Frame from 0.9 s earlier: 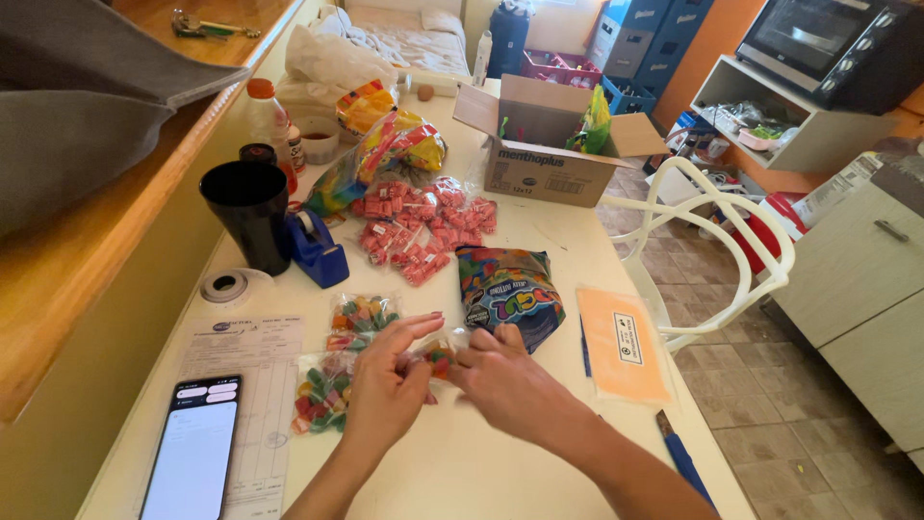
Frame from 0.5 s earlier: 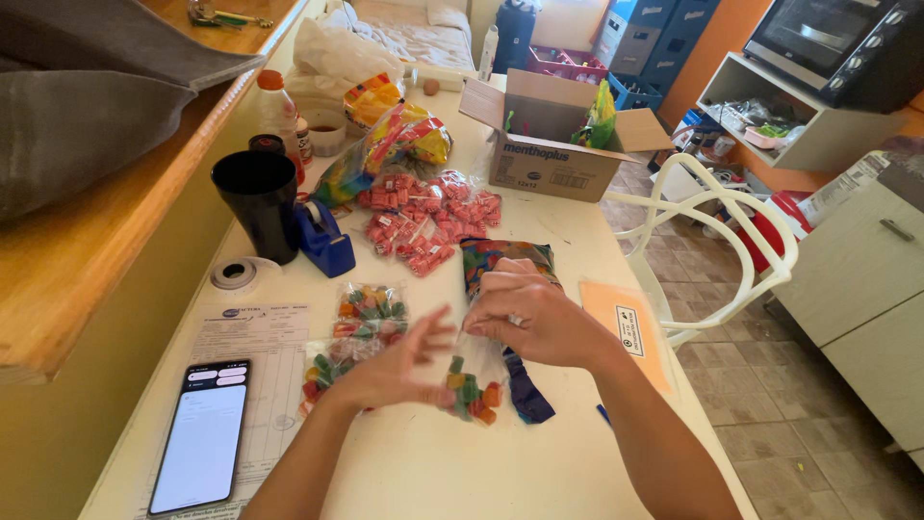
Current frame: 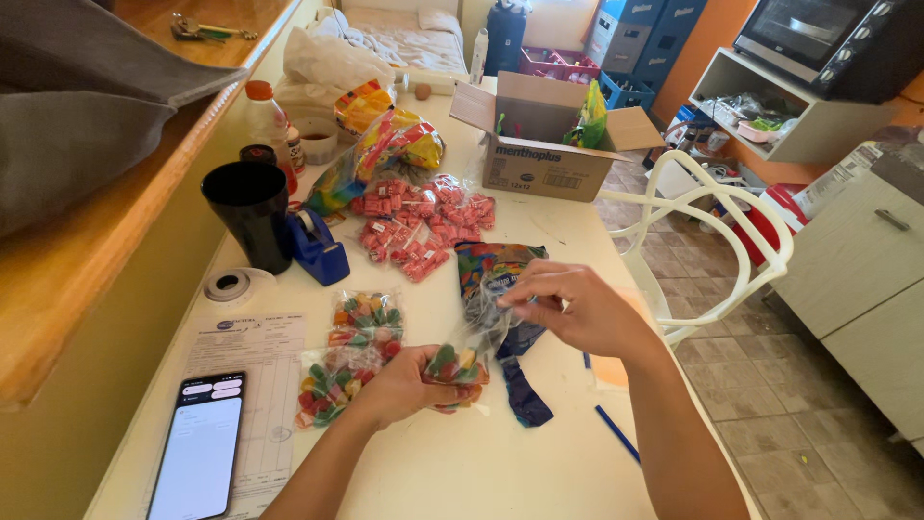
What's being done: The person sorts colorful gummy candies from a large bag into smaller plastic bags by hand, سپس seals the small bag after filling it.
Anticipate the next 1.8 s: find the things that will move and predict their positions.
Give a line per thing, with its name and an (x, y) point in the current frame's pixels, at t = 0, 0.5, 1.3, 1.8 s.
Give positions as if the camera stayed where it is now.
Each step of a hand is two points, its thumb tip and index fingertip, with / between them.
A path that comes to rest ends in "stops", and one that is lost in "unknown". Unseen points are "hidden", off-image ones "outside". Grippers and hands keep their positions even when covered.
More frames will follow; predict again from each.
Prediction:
small clear bag of gummy candies: (465, 354) (468, 372) (485, 362) (472, 332)
left hand: (471, 393)/(476, 373) (467, 418)/(473, 370) (502, 414)/(489, 383) (488, 387)/(488, 361)
right hand: (511, 311)/(500, 309) (484, 312)/(469, 325) (514, 280)/(486, 274) (526, 249)/(511, 249)

